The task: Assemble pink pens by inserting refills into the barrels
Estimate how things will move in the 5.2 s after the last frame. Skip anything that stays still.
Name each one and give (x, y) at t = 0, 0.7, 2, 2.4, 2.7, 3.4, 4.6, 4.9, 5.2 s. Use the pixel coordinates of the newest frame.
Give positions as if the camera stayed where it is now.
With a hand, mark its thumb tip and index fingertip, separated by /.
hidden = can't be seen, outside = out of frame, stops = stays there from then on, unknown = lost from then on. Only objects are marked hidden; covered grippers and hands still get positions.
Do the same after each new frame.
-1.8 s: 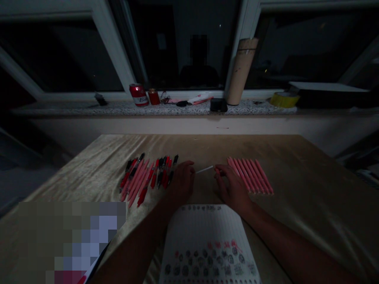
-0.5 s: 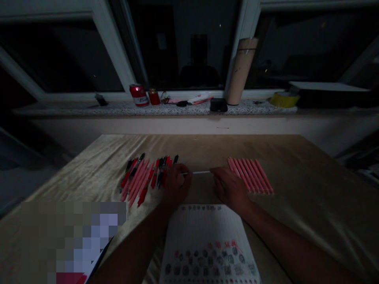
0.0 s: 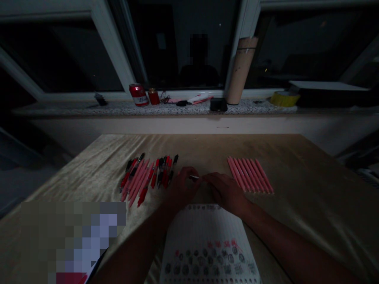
thin white pen refill: (197, 178) (217, 165) (214, 170) (206, 171) stops
left hand: (199, 180)/(195, 173) (188, 181)/(187, 179) (195, 178)/(201, 176) (197, 166)/(199, 165) (199, 168)/(201, 166) (202, 176)/(204, 171) (193, 164)/(193, 163) stops
right hand: (212, 187)/(202, 179) (217, 177)/(215, 168) (217, 179)/(211, 171) (215, 182)/(206, 173) stops

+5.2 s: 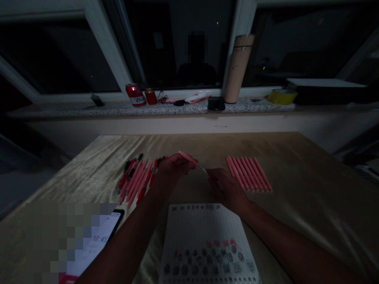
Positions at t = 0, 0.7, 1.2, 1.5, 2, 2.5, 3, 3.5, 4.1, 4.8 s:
pink pen barrel: (188, 158) (196, 165) (200, 170) (202, 173) (206, 176) (191, 166) (191, 167) (191, 167) (192, 170) (197, 174)
left hand: (193, 164)/(193, 163) (201, 172)/(200, 170) (203, 175)/(203, 173) (204, 177)/(204, 176) (206, 179)/(207, 178) (185, 166)/(184, 164) (184, 167)/(183, 165) (185, 167)/(185, 166) (193, 171)/(193, 171) (192, 171)/(191, 173)
right hand: (213, 181)/(205, 174) (213, 182)/(206, 174) (212, 182)/(206, 172) (213, 184)/(204, 171) (217, 176)/(213, 166) (213, 180)/(209, 172) (215, 178)/(209, 174) (215, 175)/(214, 182) (209, 183)/(208, 175) (212, 180)/(207, 177)

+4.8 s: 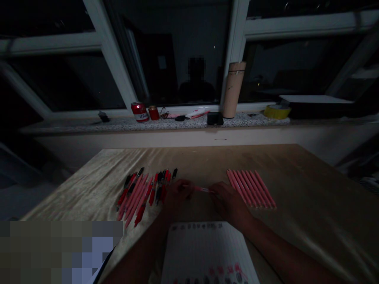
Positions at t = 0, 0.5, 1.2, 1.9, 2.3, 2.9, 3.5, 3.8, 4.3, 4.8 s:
pink pen barrel: (198, 189) (200, 194) stops
left hand: (194, 185)/(192, 188) (198, 195)/(196, 195) (196, 196)/(196, 195) (196, 197)/(196, 195) (198, 196)/(199, 195) (199, 196)/(201, 195) (198, 195)/(199, 190) (200, 196)/(202, 195) stops

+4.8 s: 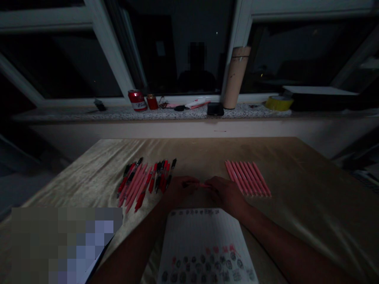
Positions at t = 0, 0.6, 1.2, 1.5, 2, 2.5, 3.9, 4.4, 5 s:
pink pen barrel: (200, 185) (201, 183) (200, 183) (200, 187) (200, 189) (201, 182) (212, 181) (215, 184) (217, 185)
left hand: (198, 186)/(200, 185) (196, 181)/(198, 182) (197, 183)/(198, 182) (200, 187)/(200, 189) (200, 191)/(201, 190) (194, 176)/(190, 188) (200, 188)/(200, 185) (202, 192)/(201, 188) (203, 193)/(202, 190)
right hand: (208, 190)/(205, 187) (209, 188)/(206, 185) (208, 189)/(205, 186) (206, 192)/(203, 190) (205, 194)/(204, 195) (211, 187)/(207, 186) (235, 164)/(219, 175) (238, 167)/(230, 178) (239, 168)/(232, 177)

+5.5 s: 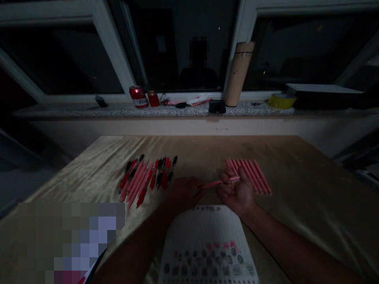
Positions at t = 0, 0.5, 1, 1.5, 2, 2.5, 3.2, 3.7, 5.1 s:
pink pen barrel: (218, 183) (224, 183) (253, 196) stops
left hand: (204, 190)/(203, 187) (206, 193)/(204, 190) (212, 208)/(216, 205) (212, 210)/(219, 211) stops
right hand: (241, 166)/(233, 177) (221, 171)/(213, 183) (229, 197)/(241, 203) (229, 198)/(240, 206) (229, 200)/(242, 206) stops

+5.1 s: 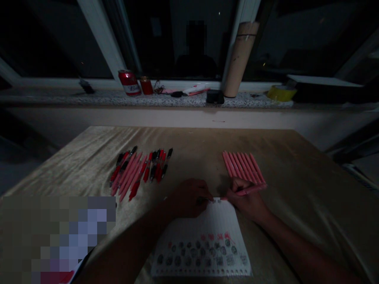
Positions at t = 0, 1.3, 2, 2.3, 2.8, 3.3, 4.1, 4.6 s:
pink pen barrel: (246, 191) (227, 181) (230, 182) (225, 179) (205, 179) (204, 180) (235, 164) (233, 166)
left hand: (207, 204)/(213, 202) (209, 188)/(205, 194) (213, 197)/(209, 197) (211, 192)/(210, 183) (204, 181)/(204, 180) (200, 174)/(199, 181) (201, 176)/(201, 183) (201, 177)/(202, 183)
right hand: (227, 191)/(238, 197) (251, 168)/(233, 176) (216, 195)/(220, 200) (219, 196)/(216, 196) (215, 199)/(208, 194) (215, 199)/(211, 195) (240, 176)/(242, 183) (239, 177)/(242, 185)

